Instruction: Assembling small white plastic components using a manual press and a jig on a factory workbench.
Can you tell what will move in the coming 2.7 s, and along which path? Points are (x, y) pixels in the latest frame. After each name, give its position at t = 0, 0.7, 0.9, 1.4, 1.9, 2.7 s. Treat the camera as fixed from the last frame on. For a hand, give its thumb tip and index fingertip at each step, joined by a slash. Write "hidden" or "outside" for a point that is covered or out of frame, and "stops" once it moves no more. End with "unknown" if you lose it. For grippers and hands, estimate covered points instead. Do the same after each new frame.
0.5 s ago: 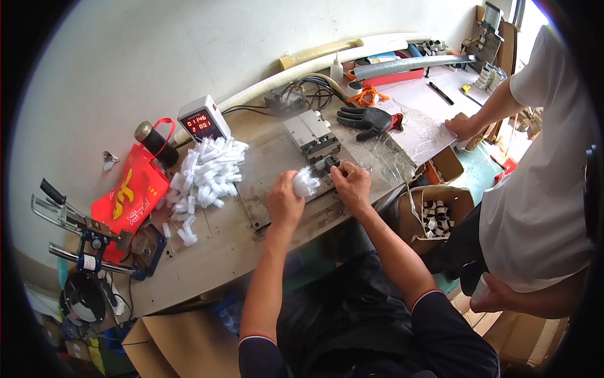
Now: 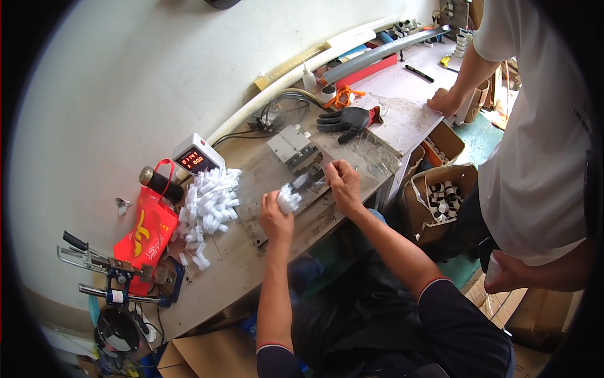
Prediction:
bunch of white plastic parts: (288, 199) (290, 211) (291, 210) (308, 211) (213, 258) (231, 242)
small ribbed white plastic part: (300, 180) (307, 187) (307, 186) (309, 193) hidden hidden
left hand: (285, 203)/(282, 193) (289, 206)/(283, 198) (289, 207)/(283, 198) (295, 208)/(294, 197) (216, 254)/(206, 250) (248, 236)/(242, 235)
right hand: (328, 167)/(328, 170) (315, 188)/(310, 178) (316, 186)/(310, 178) (317, 187)/(313, 185) (317, 183)/(315, 181) (304, 199)/(302, 199)

